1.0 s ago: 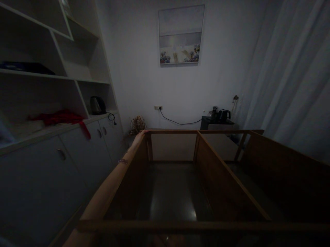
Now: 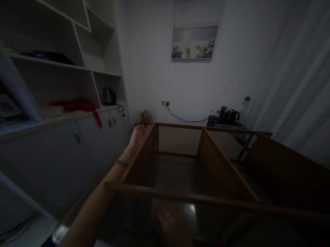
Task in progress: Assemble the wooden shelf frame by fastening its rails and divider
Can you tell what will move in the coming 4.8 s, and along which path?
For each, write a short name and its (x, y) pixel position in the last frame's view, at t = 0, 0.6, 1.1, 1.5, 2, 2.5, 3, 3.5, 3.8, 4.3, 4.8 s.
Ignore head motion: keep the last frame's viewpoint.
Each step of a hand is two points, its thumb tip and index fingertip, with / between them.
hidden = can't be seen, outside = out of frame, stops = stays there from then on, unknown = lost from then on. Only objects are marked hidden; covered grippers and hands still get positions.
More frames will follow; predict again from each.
left hand: (138, 127)/(140, 127) (120, 185)/(123, 179) (135, 174)/(135, 172) unknown
right hand: (154, 216)/(157, 219) (156, 219)/(158, 225) (155, 221)/(159, 224) (157, 219)/(159, 223) (156, 220)/(159, 224) (158, 221)/(159, 225) (167, 239)/(163, 244) outside unknown

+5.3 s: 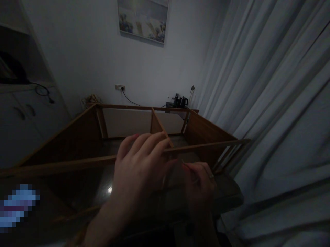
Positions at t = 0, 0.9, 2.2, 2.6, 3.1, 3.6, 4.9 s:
small metal screw: (183, 163) (174, 153) hidden hidden hidden hidden hidden
left hand: (171, 159)/(171, 145) (165, 155)/(173, 142) (168, 152)/(172, 142) (168, 152)/(172, 142) (172, 155)/(173, 142) (171, 156)/(173, 142) (164, 155)/(171, 143)
right hand: (186, 168)/(185, 171) (176, 155)/(177, 160) (175, 152)/(180, 148) (179, 151)/(186, 143) (204, 161)/(200, 145) (197, 209)/(175, 201) (180, 167)/(172, 170)

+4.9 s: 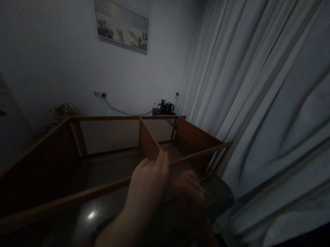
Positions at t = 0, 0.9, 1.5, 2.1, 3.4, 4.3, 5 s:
right hand: (179, 186)/(170, 190) (174, 189)/(166, 190) (186, 181)/(179, 175) (184, 183)/(178, 171) (171, 195)/(170, 189) (185, 181)/(179, 176) (179, 182)/(176, 190)

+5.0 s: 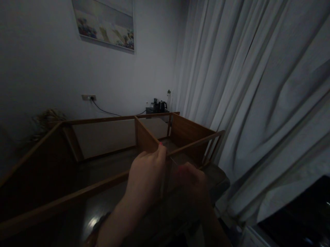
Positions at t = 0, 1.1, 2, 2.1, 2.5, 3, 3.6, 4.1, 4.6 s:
right hand: (179, 167)/(177, 175) (176, 174)/(172, 173) (178, 171)/(174, 168) (180, 169)/(174, 168) (184, 172)/(173, 165) (180, 167)/(186, 176) (180, 172)/(178, 164) (183, 174)/(177, 170) (183, 164)/(178, 170)

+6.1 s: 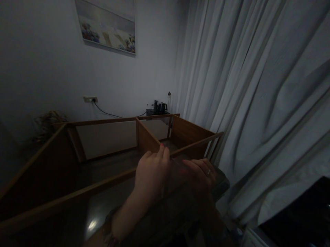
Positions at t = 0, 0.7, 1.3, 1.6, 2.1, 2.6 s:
right hand: (182, 166)/(183, 164) (179, 165)/(174, 181) (185, 172)/(179, 170) (176, 172)/(175, 172) (180, 164)/(178, 172) (182, 162)/(177, 162)

